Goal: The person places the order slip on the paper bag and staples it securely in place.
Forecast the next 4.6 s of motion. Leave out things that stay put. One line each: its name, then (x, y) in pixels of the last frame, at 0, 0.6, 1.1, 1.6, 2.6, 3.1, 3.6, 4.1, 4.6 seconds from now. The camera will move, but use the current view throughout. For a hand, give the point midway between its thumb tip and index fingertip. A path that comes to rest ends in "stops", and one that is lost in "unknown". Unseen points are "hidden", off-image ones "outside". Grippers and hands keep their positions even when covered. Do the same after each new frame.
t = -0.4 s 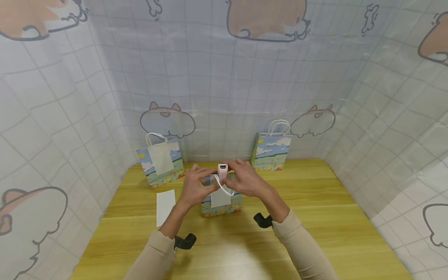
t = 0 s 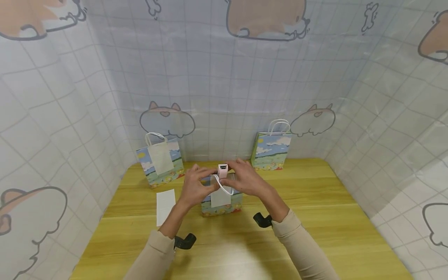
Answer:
small pink stapler: (223, 171) (222, 172) (222, 172) (222, 172) (222, 172) (223, 171) (223, 171) (227, 165) (239, 160)
left hand: (214, 178) (213, 179) (213, 180) (214, 179) (213, 179) (213, 179) (213, 178) (206, 175) (201, 187)
right hand: (214, 176) (213, 176) (213, 176) (214, 177) (214, 177) (214, 176) (213, 175) (217, 167) (228, 163)

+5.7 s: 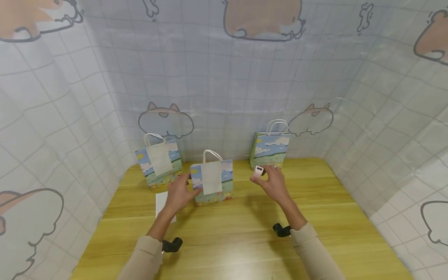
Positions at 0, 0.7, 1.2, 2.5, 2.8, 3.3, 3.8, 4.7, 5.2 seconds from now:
small pink stapler: (258, 172) (261, 193) (260, 196) stops
landscape-print paper bag with attached slip: (212, 182) (205, 175) (205, 173) (203, 169) stops
left hand: (191, 183) (184, 178) (184, 176) (183, 173) (182, 171) (180, 173) (176, 176) (159, 190) (159, 196)
right hand: (249, 174) (254, 192) (253, 195) (255, 194) (255, 194) (254, 194) (254, 194) (274, 165) (278, 160)

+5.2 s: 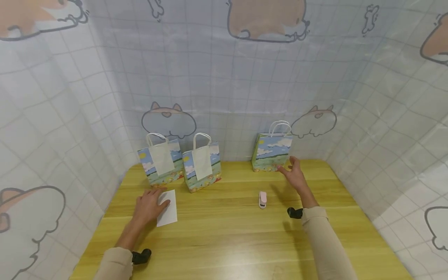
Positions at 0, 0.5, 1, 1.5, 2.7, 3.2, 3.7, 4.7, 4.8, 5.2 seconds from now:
landscape-print paper bag: (272, 152) (272, 152) (272, 153) (272, 153) (264, 157) (262, 159) (262, 159) (253, 165) (251, 165) (248, 169)
white order slip: (168, 209) (167, 208) (167, 212) (167, 217) (166, 222) stops
left hand: (160, 196) (160, 200) (162, 203) (164, 205) (164, 216) (164, 218) (164, 217) (166, 220) stops
right hand: (281, 162) (279, 161) (279, 159) (279, 159) (278, 159) (274, 162) (273, 162) (260, 166) (259, 167) (257, 168)

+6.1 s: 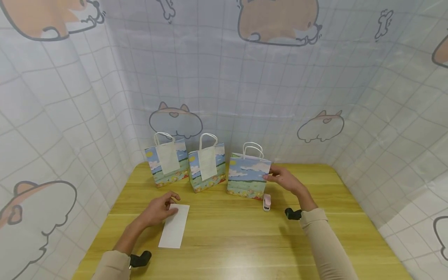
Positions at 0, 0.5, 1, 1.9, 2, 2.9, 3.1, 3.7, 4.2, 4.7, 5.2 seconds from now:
landscape-print paper bag: (249, 177) (246, 179) (242, 183) (236, 187) (235, 187) (229, 192) stops
white order slip: (174, 226) (177, 223) (182, 218) (203, 202) (206, 202) (230, 190) stops
left hand: (171, 207) (175, 204) (180, 199) (195, 197) (197, 196) (214, 183) (215, 183) (217, 182) stops
right hand: (257, 175) (254, 175) (252, 180) (245, 183) (244, 183) (238, 187) (237, 188) (235, 190) (236, 190) (237, 184) (229, 179)

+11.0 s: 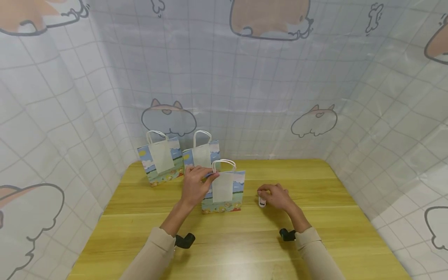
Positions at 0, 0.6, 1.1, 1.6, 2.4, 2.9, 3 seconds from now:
right hand: (252, 193) (254, 195) (257, 197) (258, 200) (259, 207) stops

